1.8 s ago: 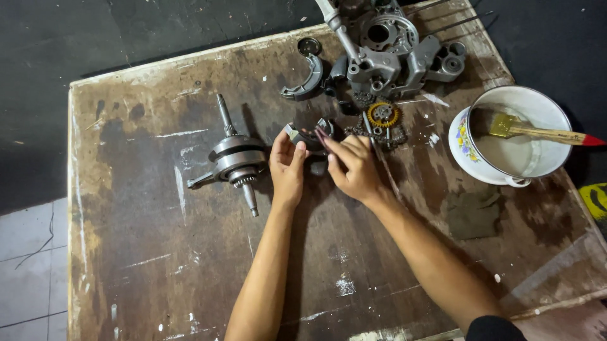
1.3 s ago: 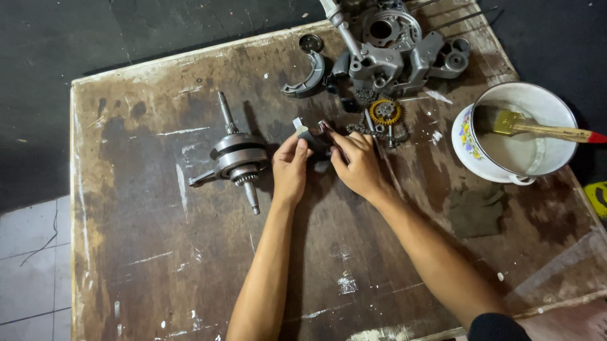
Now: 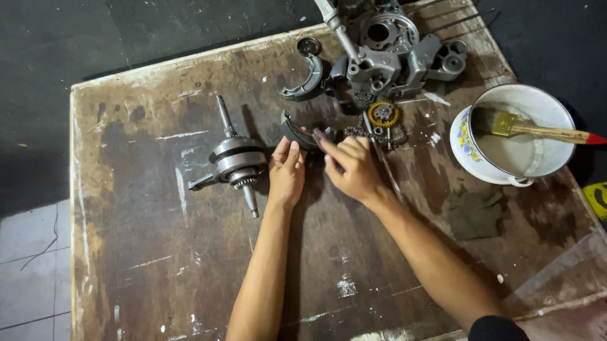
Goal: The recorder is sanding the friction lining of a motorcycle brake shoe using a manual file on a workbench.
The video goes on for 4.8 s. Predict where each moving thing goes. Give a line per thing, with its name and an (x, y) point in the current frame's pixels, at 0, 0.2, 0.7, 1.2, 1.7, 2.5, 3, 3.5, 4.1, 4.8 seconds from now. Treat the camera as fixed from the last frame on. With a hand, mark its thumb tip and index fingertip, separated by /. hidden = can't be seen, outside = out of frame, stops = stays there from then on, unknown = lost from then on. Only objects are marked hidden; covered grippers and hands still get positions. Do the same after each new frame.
small reddish file: (321, 138) (335, 132) (324, 139) (331, 133) (326, 137) (327, 134) (326, 135) (328, 132) (333, 132) (325, 132)
right hand: (327, 157)/(321, 139) (336, 147)/(334, 132) (331, 155)/(324, 137) (335, 148)/(332, 133) (332, 154)/(327, 139) (331, 152)/(324, 130) (331, 151)/(326, 132) (332, 150)/(328, 130) (336, 147)/(332, 128) (331, 150)/(327, 130)

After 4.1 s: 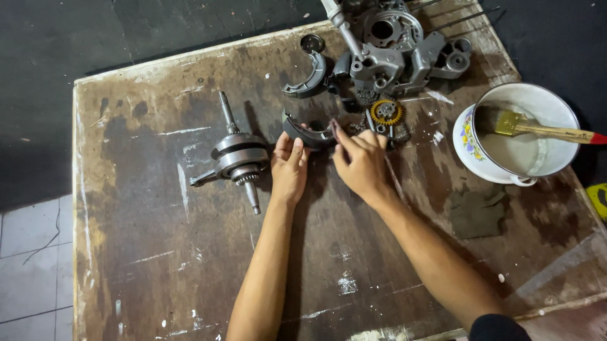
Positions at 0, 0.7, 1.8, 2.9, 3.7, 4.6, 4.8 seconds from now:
small reddish file: (336, 130) (328, 130) (334, 132) (332, 126) (315, 137) (329, 134) (337, 134)
right hand: (338, 145)/(335, 125) (334, 148)/(330, 127) (322, 160)/(332, 122) (325, 156)/(332, 123) (318, 167)/(317, 134) (329, 155)/(329, 133) (334, 149)/(337, 125)

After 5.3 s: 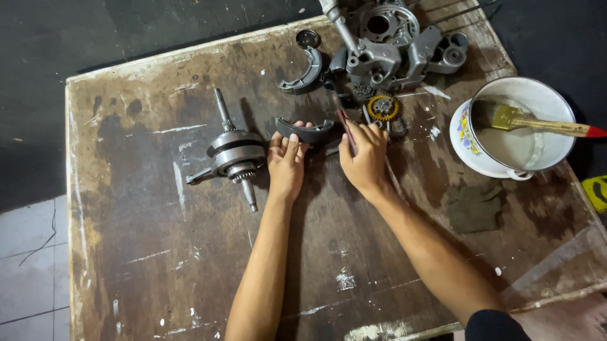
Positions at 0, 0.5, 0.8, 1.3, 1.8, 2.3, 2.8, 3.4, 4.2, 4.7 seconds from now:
small reddish file: (345, 125) (343, 127) (324, 130) (331, 127) (382, 92) hidden hidden hidden (466, 105) (305, 128)
paintbrush with red-tipped wooden handle: (540, 124) (540, 124) (540, 124) (540, 124) (540, 124) (540, 124) (540, 109) (553, 114) (545, 130) (545, 130)
right hand: (345, 137)/(345, 122) (345, 136)/(342, 122) (333, 148)/(325, 128) (336, 142)/(333, 127) (386, 113)/(385, 105) (502, 165)/(500, 158) (494, 150)/(493, 139) (490, 152)/(492, 144) (458, 108)/(463, 100) (318, 145)/(306, 122)

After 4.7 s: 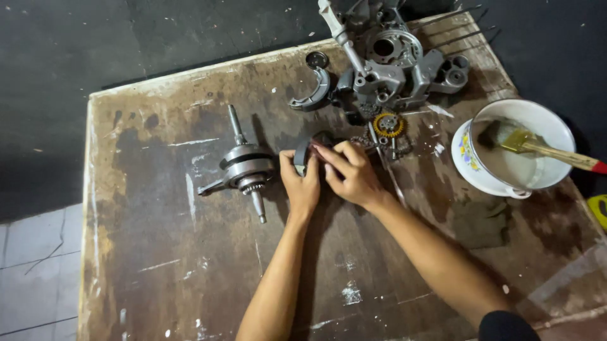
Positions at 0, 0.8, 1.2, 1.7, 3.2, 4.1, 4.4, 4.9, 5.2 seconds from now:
small reddish file: (316, 149) (322, 141) (333, 135) (316, 148) (324, 135) (331, 136) (330, 137) (310, 149) (304, 150)
right hand: (328, 165)/(317, 144) (330, 168)/(324, 135) (327, 166)/(334, 129) (320, 175)/(317, 143) (329, 159)/(326, 132) (330, 160)/(332, 135) (330, 160)/(331, 136) (325, 169)/(312, 146) (323, 170)/(308, 150)

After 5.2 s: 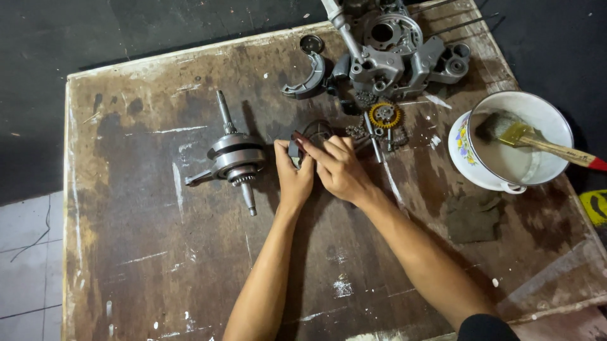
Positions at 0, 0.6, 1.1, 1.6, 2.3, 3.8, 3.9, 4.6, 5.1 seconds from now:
small reddish file: (299, 138) (301, 141) (320, 120) (316, 127) (326, 126) (307, 133) (323, 120) (326, 117) (302, 137)
left hand: (309, 149)/(298, 149) (309, 150)/(298, 148) (310, 146)/(299, 145) (309, 146)/(299, 146) (307, 145)/(298, 146) (293, 147)/(297, 148) stops
right hand: (319, 159)/(302, 139) (320, 155)/(304, 138) (331, 145)/(323, 120) (323, 152)/(320, 128) (326, 150)/(328, 126) (319, 157)/(312, 134) (327, 149)/(323, 124) (332, 144)/(329, 121) (320, 162)/(306, 139)

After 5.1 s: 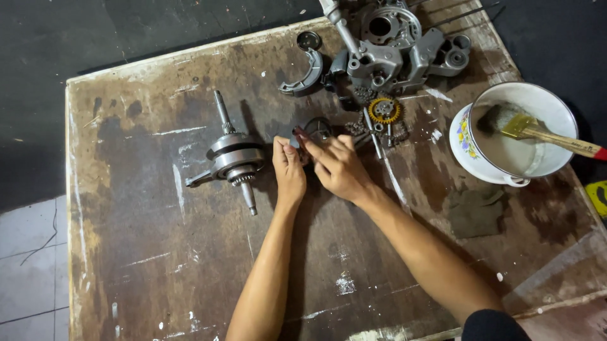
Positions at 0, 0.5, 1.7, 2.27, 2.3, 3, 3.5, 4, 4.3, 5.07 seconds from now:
small reddish file: (301, 135) (311, 124) (312, 131) (307, 137) (305, 137) (303, 135) (321, 112) (316, 118) (314, 122) (321, 114)
left hand: (288, 145)/(294, 151) (299, 143)/(303, 138) (306, 147)/(306, 146) (300, 146)/(302, 145) (300, 146)/(302, 145) (301, 145)/(301, 146) (308, 148)/(304, 149) stops
right hand: (319, 159)/(304, 137) (323, 150)/(312, 120) (323, 155)/(312, 125) (322, 156)/(311, 131) (319, 159)/(306, 136) (322, 158)/(306, 135) (330, 143)/(325, 118) (333, 146)/(323, 122) (331, 150)/(320, 123) (332, 143)/(320, 121)

